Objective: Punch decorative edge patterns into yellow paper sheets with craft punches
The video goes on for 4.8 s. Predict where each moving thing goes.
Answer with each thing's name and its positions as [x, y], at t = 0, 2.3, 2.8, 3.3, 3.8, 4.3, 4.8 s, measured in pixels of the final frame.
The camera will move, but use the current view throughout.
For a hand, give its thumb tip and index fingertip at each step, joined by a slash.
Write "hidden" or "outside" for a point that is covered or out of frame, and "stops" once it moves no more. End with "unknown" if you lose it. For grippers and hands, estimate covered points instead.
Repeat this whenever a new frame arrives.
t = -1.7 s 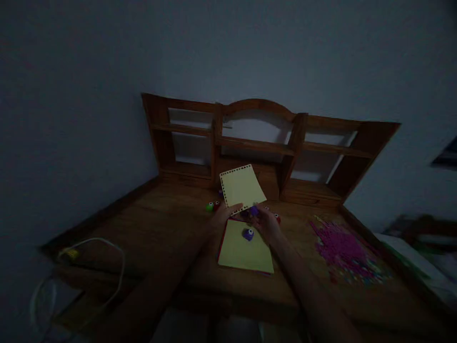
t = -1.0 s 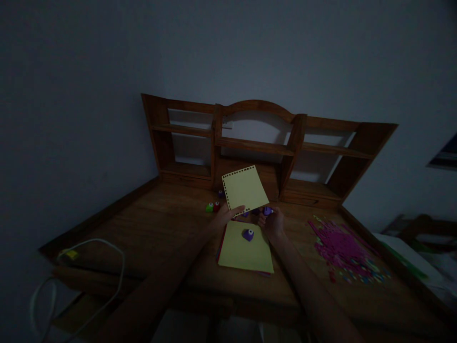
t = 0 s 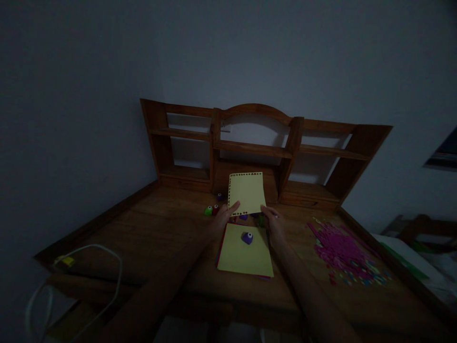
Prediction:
yellow paper sheet with punched edges: [246, 192] [211, 191] [228, 199] [245, 206] [249, 199] [248, 197] [231, 184]
left hand: [239, 203]/[243, 206] [230, 201]/[231, 199] unknown
right hand: [263, 207]/[263, 209] [269, 203]/[258, 213] [266, 205]/[256, 213] [254, 211]/[262, 201] [267, 205]/[273, 203] [264, 206]/[264, 207] [263, 209]/[257, 207]

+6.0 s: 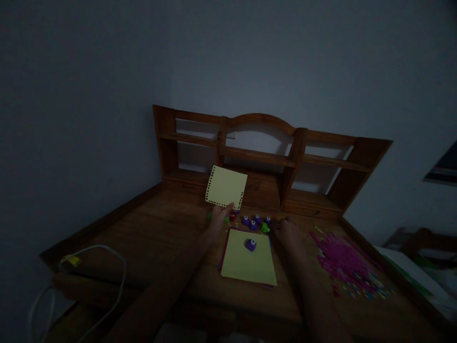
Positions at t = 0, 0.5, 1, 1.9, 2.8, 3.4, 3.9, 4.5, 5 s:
yellow paper sheet with punched edges: [226, 188] [226, 190] [236, 191] [244, 191] [253, 197] stops
red craft punch: [277, 228] [279, 217] [260, 214] [256, 217] stops
left hand: [236, 204]/[233, 203] [238, 207]/[236, 207] [244, 209]/[241, 203] [247, 212]/[245, 205] [249, 217]/[248, 216] [250, 219]/[249, 218] [250, 219]/[249, 218] [252, 221]/[252, 217] [251, 220]/[247, 226]
right hand: [275, 224]/[277, 228] [272, 213]/[275, 213] [258, 218]/[260, 208] [254, 221]/[255, 213] [259, 218]/[258, 220] [259, 217]/[258, 220] [258, 215]/[260, 225] stops

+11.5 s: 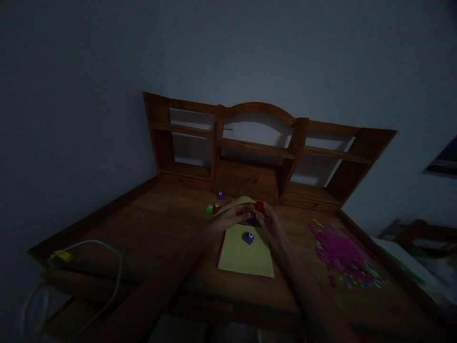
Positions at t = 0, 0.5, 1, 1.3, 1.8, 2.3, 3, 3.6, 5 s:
yellow paper sheet with punched edges: [237, 202] [241, 195] [244, 189] [243, 187] [251, 185] [245, 183] [238, 181] [247, 185] [247, 190]
red craft punch: [259, 206] [265, 207] [260, 205] [263, 205] [265, 203] [260, 205] [252, 209] stops
right hand: [264, 205]/[260, 204] [270, 206]/[266, 207] [265, 204]/[263, 203] [267, 204]/[264, 202] [270, 204]/[265, 201] [264, 205]/[261, 203] [251, 214]/[252, 206] [249, 216]/[251, 209] [255, 210]/[254, 213]

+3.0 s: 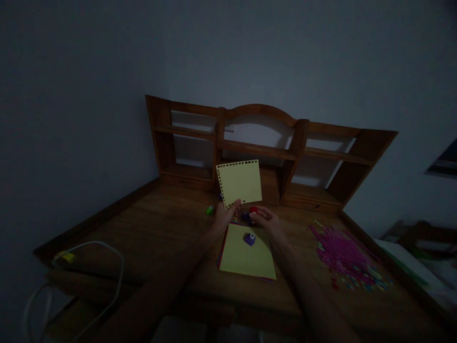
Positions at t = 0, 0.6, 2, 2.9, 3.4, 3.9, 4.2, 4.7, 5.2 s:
yellow paper sheet with punched edges: [239, 182] [248, 186] [248, 191] stops
left hand: [241, 201]/[238, 207] [245, 204]/[242, 209] [249, 211]/[247, 214] [249, 214]/[248, 216] stops
right hand: [252, 215]/[253, 207] [250, 217]/[252, 210] [256, 211]/[256, 214] [254, 212]/[253, 213] [254, 212]/[253, 216] [254, 213]/[252, 215] [254, 212]/[252, 214] [253, 212]/[252, 216] [253, 211]/[253, 218]

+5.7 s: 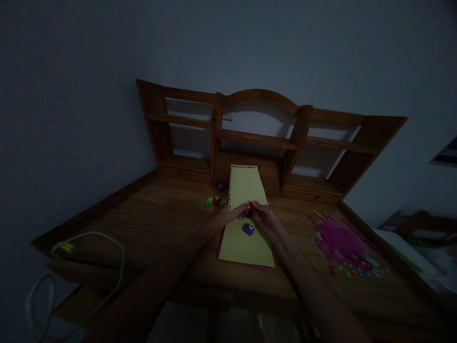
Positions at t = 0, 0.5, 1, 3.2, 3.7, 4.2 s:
yellow paper sheet with punched edges: [246, 185] [247, 184] hidden hidden [237, 178] hidden
right hand: [253, 202]/[257, 213] [252, 201]/[254, 209] [250, 206]/[250, 204] [262, 198]/[259, 197] [262, 198]/[258, 197] [255, 203]/[255, 201]

